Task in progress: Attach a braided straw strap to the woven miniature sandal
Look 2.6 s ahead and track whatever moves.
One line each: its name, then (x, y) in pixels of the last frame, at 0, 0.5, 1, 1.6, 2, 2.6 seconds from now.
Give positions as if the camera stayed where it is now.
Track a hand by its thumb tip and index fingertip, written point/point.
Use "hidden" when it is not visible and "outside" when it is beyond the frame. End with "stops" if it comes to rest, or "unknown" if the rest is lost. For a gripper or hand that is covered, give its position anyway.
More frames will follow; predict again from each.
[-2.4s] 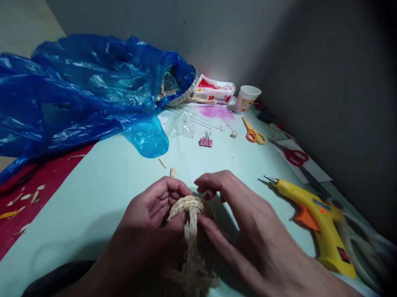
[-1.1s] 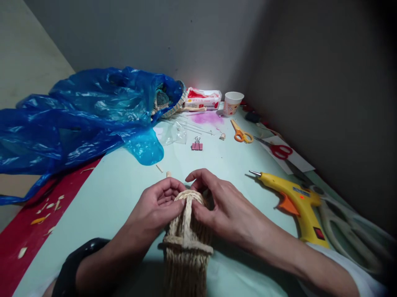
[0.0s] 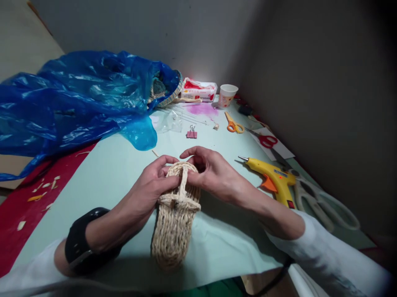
woven miniature straw sandal: (176, 214) (174, 210) (163, 190) (144, 184) (159, 185) (173, 165)
left hand: (189, 176)/(184, 166) (185, 174)/(179, 160) (160, 157)/(159, 154) (146, 150)/(144, 145) (147, 145)/(156, 139) (176, 170)/(180, 151)
right hand: (181, 174)/(179, 161) (182, 167)/(176, 159) (187, 160)/(182, 165) (228, 122)/(226, 149) (171, 174)/(177, 183) (191, 157)/(203, 172)

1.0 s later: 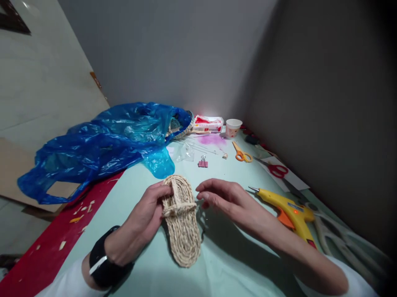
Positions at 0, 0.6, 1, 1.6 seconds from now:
woven miniature straw sandal: (181, 219) (165, 212) (177, 214) (189, 196)
left hand: (178, 188)/(178, 186) (167, 182)/(166, 177) (169, 178)/(175, 171) (192, 201)/(195, 183)
right hand: (201, 193)/(197, 196) (233, 165)/(233, 186) (187, 204)/(192, 213) (204, 190)/(216, 205)

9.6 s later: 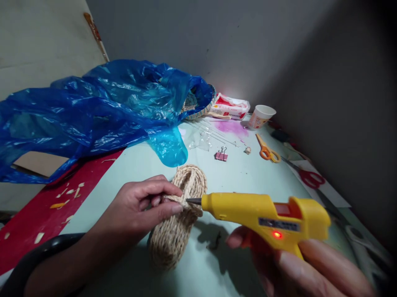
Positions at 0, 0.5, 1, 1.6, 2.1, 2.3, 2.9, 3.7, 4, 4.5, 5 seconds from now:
woven miniature straw sandal: (177, 216) (176, 216) (179, 218) (180, 223) (189, 223) (190, 225) (189, 228) (189, 229) (187, 231) stops
yellow hot glue gun: hidden (337, 221) (338, 233) (339, 243) stops
small pearl bead: hidden (227, 199) (227, 199) (222, 203) (216, 209) hidden hidden hidden hidden hidden hidden
left hand: (181, 203)/(182, 202) (177, 194)/(175, 191) (183, 197)/(177, 192) (184, 201)/(180, 198) (191, 208)/(194, 208) (193, 209)/(197, 209) (196, 211)/(201, 210) (195, 213)/(200, 213) (194, 213)/(201, 215) (193, 212)/(201, 217) (195, 209)/(198, 216)

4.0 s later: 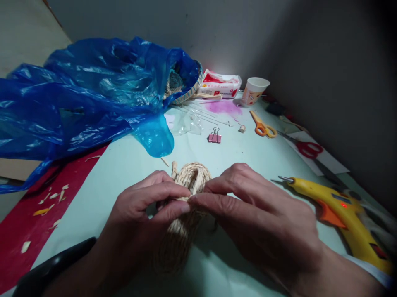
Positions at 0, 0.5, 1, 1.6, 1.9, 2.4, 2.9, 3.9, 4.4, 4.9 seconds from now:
woven miniature straw sandal: (181, 219) (180, 218) (180, 221) (181, 218) (185, 221) (183, 223) (185, 197) (168, 194) (167, 188) (156, 168)
left hand: (186, 200)/(194, 201) (186, 198)/(194, 202) (187, 196)/(192, 202) (187, 194)/(188, 201) (184, 189)/(185, 194) (188, 192)/(192, 199) (171, 171)/(170, 163) (162, 187)/(168, 169) (167, 177)/(173, 166) (156, 165)/(155, 152)
right hand: (210, 212)/(191, 203) (208, 210)/(194, 206) (208, 209)/(199, 218) (217, 200)/(195, 184) (226, 176)/(217, 156) (214, 186)/(204, 168) (226, 173)/(218, 162) outside/(396, 183) unknown

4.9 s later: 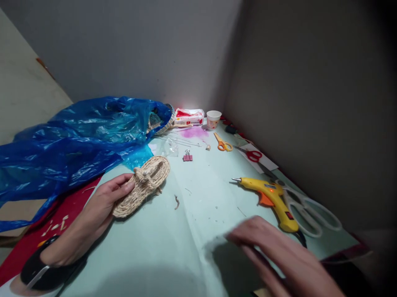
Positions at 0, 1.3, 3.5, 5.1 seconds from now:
woven miniature straw sandal: (142, 186) (113, 173) (128, 176) (169, 180)
short pale braided straw offcut: (159, 191) (159, 191) (203, 240) hidden
left hand: (142, 184)/(141, 175) (112, 173)/(111, 167) (124, 177)/(126, 167) (172, 178)/(171, 166)
right hand: (250, 256)/(229, 235) (225, 238)/(186, 226) (207, 241)/(202, 248) (304, 221)/(280, 215)

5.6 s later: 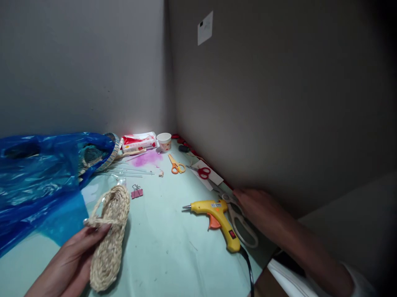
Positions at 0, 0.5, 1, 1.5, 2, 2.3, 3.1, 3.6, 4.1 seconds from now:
woven miniature straw sandal: (110, 236) (109, 241) (90, 267) (91, 284) (91, 288) (85, 288) (100, 286) (104, 284) (111, 287)
red-handled scissors: (201, 172) (199, 169) (196, 171) (166, 178) (196, 169) (197, 176) (198, 178) (198, 177) (182, 185)
small pearl bead: hidden hidden (104, 219) (104, 228) (119, 239) (115, 248) (74, 281) (79, 294) (87, 282)
left hand: (114, 230)/(112, 216) (110, 228)/(112, 212) (77, 257)/(94, 223) (73, 261)/(98, 231) (84, 261)/(93, 243) (95, 253)/(110, 238) (108, 258)/(113, 252) (111, 261)/(116, 254) (115, 265)/(129, 255)
right hand: (242, 201)/(236, 209) (196, 173)/(201, 172) (201, 172)/(201, 176) (165, 188)/(171, 175) (202, 173)/(202, 174) (201, 180)/(203, 180) (203, 176)/(203, 187) (208, 177)/(202, 181) (142, 246)/(139, 218)

